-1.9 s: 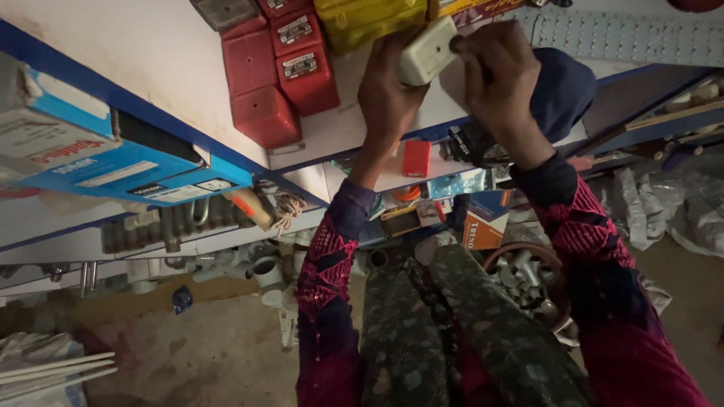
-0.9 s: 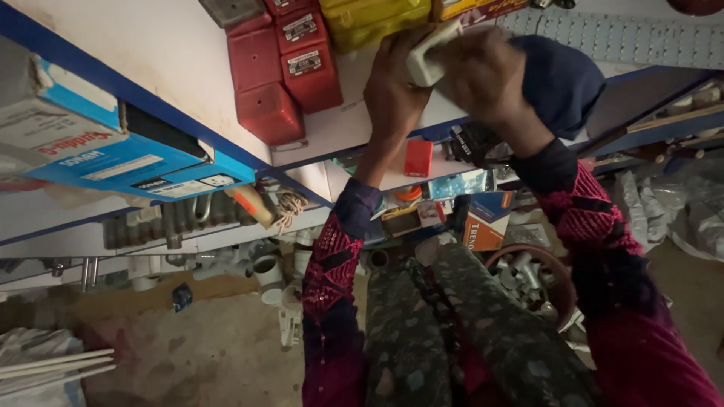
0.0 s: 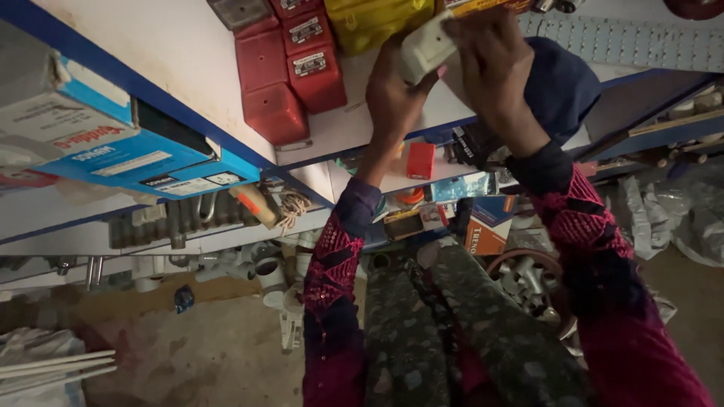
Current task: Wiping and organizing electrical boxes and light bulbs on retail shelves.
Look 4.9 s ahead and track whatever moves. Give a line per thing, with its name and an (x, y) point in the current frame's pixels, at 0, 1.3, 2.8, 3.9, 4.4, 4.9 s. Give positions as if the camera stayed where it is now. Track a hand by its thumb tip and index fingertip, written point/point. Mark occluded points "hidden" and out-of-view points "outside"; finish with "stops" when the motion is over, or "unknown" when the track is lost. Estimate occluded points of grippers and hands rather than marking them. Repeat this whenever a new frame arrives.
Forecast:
small cream-white plastic box: (428, 47) (426, 46) (428, 60) (423, 66) (416, 60) (422, 79)
dark blue cloth: (559, 86) (547, 93) stops
left hand: (442, 69)/(410, 34) (433, 72)/(408, 29) (402, 50)/(406, 37) (388, 36)/(424, 63) (371, 37)/(410, 42) (421, 69)/(407, 37)
right hand: (461, 42)/(450, 28) (438, 66)/(439, 61) (440, 73)/(424, 70) (437, 96)/(437, 95) (442, 74)/(446, 66) (448, 72)/(446, 71)

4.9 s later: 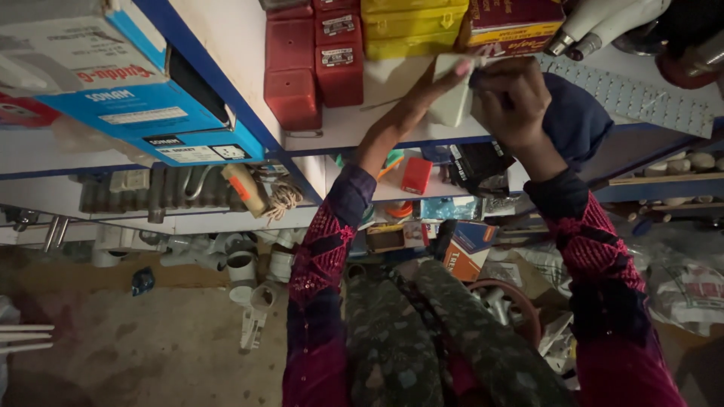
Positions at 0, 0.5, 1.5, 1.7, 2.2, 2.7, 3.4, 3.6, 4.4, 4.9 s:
small cream-white plastic box: (452, 88) (452, 89) (434, 72) (441, 70) (448, 78) (448, 63) (449, 62) (448, 60) (449, 83) (447, 78)
left hand: (456, 78)/(443, 46) (439, 50)/(464, 67) (431, 58)/(424, 45) (417, 51)/(425, 38) (428, 56)/(432, 44) (421, 44)/(424, 63) (423, 46)/(426, 56) (424, 50)/(422, 44) (451, 109)/(453, 51) (438, 108)/(441, 51)
right hand: (483, 84)/(483, 82) (472, 89)/(472, 86) (466, 85)/(470, 73) (471, 80)/(476, 72) (486, 77)/(488, 75) (459, 103)/(457, 92) (461, 99)/(459, 89) (491, 64)/(492, 57) (476, 79)/(477, 72) (474, 84)/(465, 75)

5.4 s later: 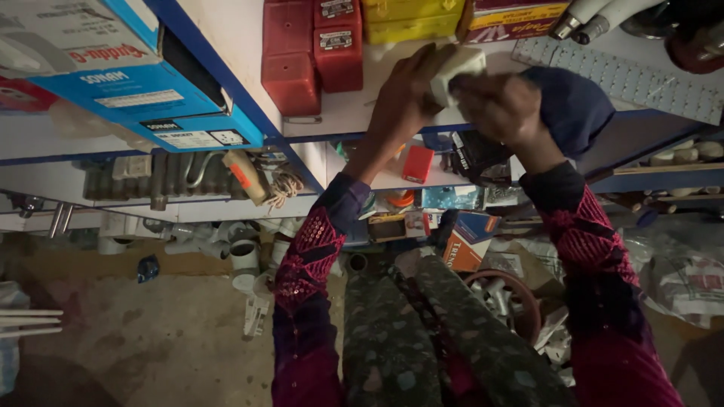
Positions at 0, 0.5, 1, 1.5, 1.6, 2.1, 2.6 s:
small cream-white plastic box: (457, 74) (459, 71) (464, 77) (454, 69) (451, 68) (434, 58) (430, 65)
left hand: (443, 101)/(449, 45) (449, 101)/(449, 43) (442, 105)/(458, 49) (447, 101)/(443, 43) (446, 102)/(441, 41) (450, 76)/(420, 42) (423, 52)/(403, 23)
right hand: (466, 94)/(469, 90) (471, 85)/(469, 83) (467, 99)/(469, 90) (477, 89)/(475, 89) (479, 88)/(477, 86) (492, 66)/(491, 60) (448, 70)/(438, 61)

